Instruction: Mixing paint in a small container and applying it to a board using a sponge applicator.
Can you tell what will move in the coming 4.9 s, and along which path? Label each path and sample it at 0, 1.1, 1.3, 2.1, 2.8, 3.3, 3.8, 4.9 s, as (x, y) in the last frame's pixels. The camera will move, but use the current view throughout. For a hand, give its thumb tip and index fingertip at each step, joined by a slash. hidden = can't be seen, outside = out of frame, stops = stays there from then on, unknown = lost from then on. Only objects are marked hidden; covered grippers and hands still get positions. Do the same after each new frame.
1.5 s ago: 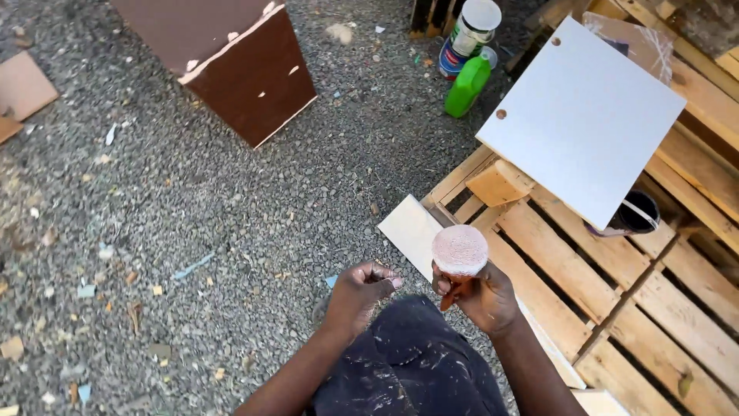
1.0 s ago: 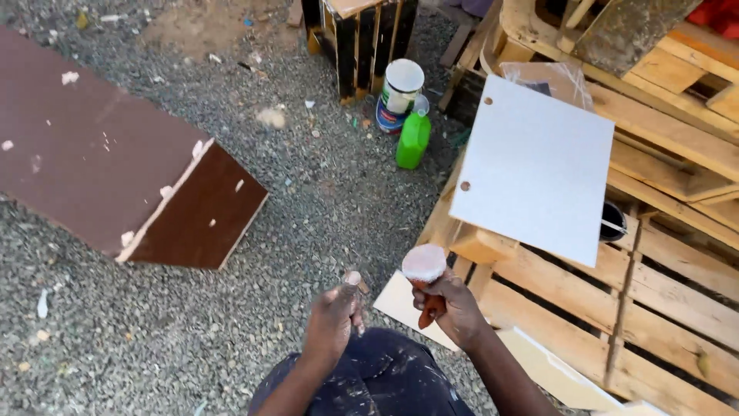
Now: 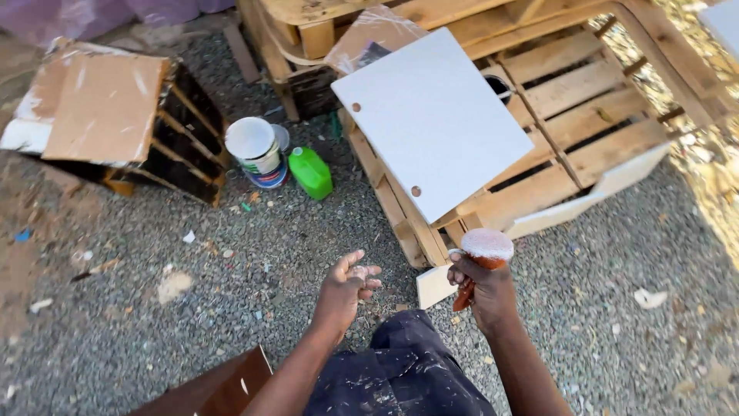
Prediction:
white square board: (432, 121) (432, 121) (424, 120) (428, 120) (262, 151) (185, 203) (164, 179) (131, 119)
orange cloth-wrapped sponge applicator: (484, 254) (526, 148) (526, 147) (534, 139) (403, 111) (242, 86) (191, 30) (144, 6)
left hand: (369, 274)/(367, 255) (361, 121)/(354, 129) (360, 104)/(352, 117) (345, 133)/(334, 124) (157, 293)/(196, 273) (20, 288)/(40, 282) (29, 262)/(41, 263) (15, 162)/(44, 188)
right hand: (450, 254)/(456, 257) (514, 139)/(507, 144) (516, 138)/(504, 143) (526, 131)/(525, 134) (399, 99)/(389, 108) (240, 81)/(221, 89) (178, 26)/(188, 44) (138, 16)/(142, 16)

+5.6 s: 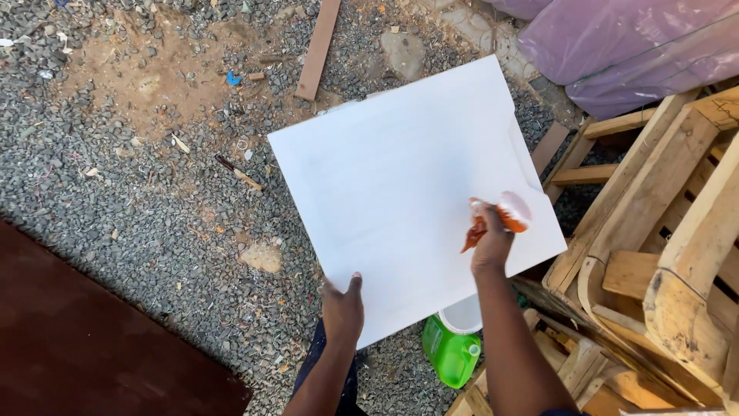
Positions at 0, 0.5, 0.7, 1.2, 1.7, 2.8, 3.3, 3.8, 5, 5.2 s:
orange cloth-wrapped sponge applicator: (506, 216) outside outside outside outside (512, 205) (492, 112) (492, 118) (536, 261) (554, 270)
left hand: (357, 276)/(330, 277) outside outside outside outside (340, 161)/(325, 143) (417, 85)/(409, 75) (458, 71)/(461, 53) (401, 263)/(370, 234) (355, 280)/(321, 265)
right hand: (483, 208)/(474, 203) outside outside outside outside (499, 186)/(474, 213) (489, 100)/(464, 109) (482, 105)/(465, 109) (524, 246)/(514, 241) (543, 259)/(529, 264)

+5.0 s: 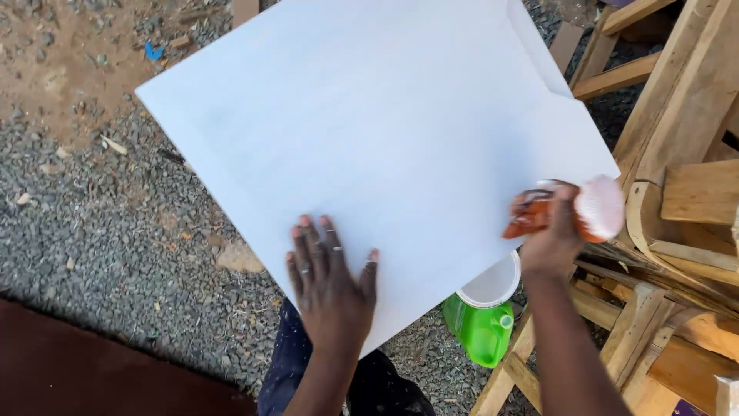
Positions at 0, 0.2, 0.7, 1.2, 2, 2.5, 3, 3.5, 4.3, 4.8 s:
orange cloth-wrapped sponge applicator: (587, 211) (619, 220) (342, 357) (385, 317) (312, 275) (646, 72) (571, 0) outside outside (252, 239)
left hand: (374, 254)/(320, 219) (310, 293)/(261, 277) (241, 317)/(249, 332) (246, 285)/(255, 267) (203, 186)/(156, 166) (373, 139)/(394, 145) (442, 51)/(425, 85) (433, 43)/(428, 74) (48, 214)/(66, 194) (1, 314)/(28, 293)
right hand: (564, 191)/(545, 187) (600, 207)/(573, 218) (329, 368)/(353, 327) (358, 319)/(357, 299) (342, 272)/(328, 246) (621, 76)/(622, 71) (542, 22)/(544, 20) outside (292, 1)/outside (230, 260)/(259, 225)

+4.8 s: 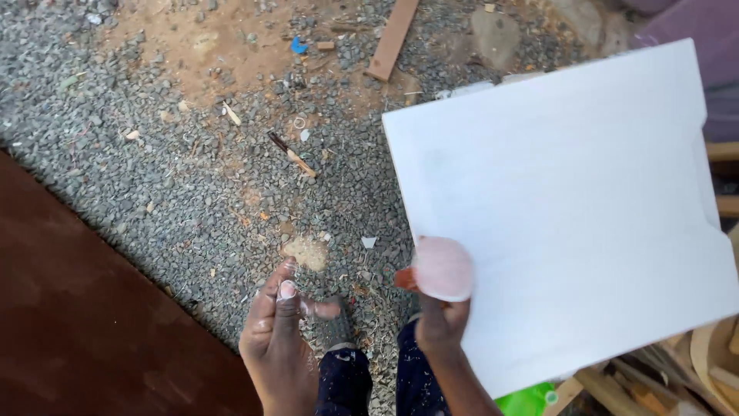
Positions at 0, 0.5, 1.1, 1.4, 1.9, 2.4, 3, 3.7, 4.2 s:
white square board: (562, 208) (562, 208) (562, 208) (562, 208) (562, 208) (562, 208) (562, 208) (527, 212) (489, 201)
orange cloth-wrapped sponge applicator: (440, 270) (471, 374) outside outside outside (645, 410) (722, 376) outside (689, 371)
left hand: (292, 288)/(297, 272) (388, 328)/(390, 300) outside outside outside outside (643, 331)/(638, 313) (524, 198)/(456, 188) (637, 287)/(641, 252)
right hand: (424, 285)/(440, 258) (464, 388)/(470, 350) outside outside outside outside/(640, 401) (738, 389)/(720, 352) outside (712, 384)/(682, 356)

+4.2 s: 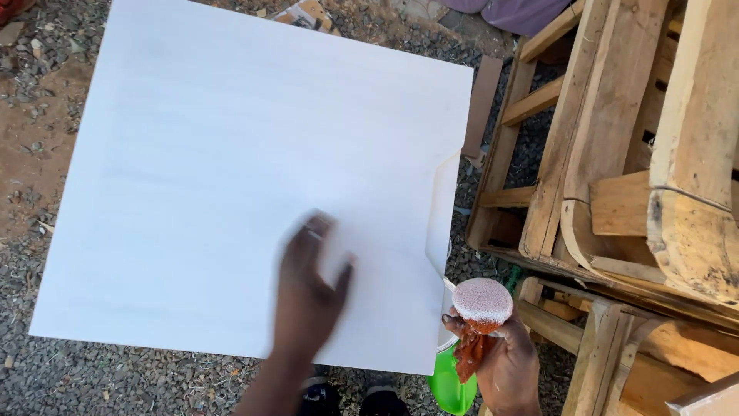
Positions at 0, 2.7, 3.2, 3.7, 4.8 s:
orange cloth-wrapped sponge applicator: (480, 310) (427, 323) (429, 316) (434, 317) (427, 304)
right hand: (498, 315)/(476, 295) (430, 313)/(429, 318) (435, 308)/(432, 315) (439, 317)/(432, 318) (429, 295)/(426, 300)

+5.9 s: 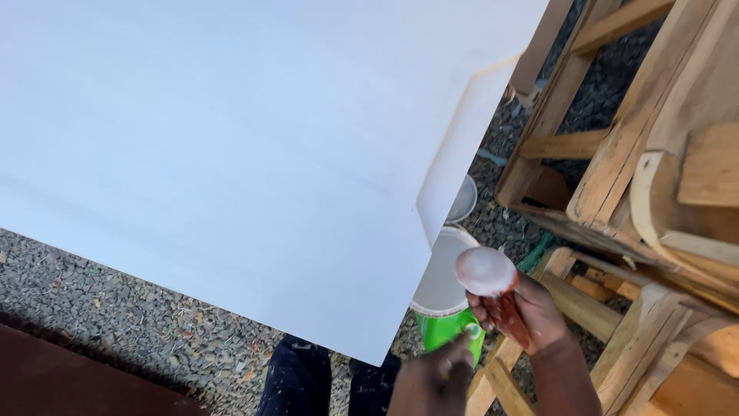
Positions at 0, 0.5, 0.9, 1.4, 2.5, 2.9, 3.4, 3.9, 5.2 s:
orange cloth-wrapped sponge applicator: (490, 278) (512, 169) (441, 193) (447, 162) (437, 217) (430, 215) (465, 141) (488, 87) (528, 223)
left hand: (463, 355)/(464, 326) (298, 31)/(289, 66) (311, 43)/(292, 67) (316, 13)/(286, 63) (326, 38)/(304, 51) (319, 41)/(301, 47) (318, 41)/(302, 50) (319, 45)/(303, 57) (461, 245)/(454, 236)
right hand: (507, 270)/(469, 272) (528, 169)/(515, 145) (474, 196)/(428, 167) (471, 185)/(438, 142) (479, 227)/(424, 213) (448, 201)/(430, 189) (487, 155)/(474, 155) (502, 92)/(487, 64) (542, 213)/(518, 211)

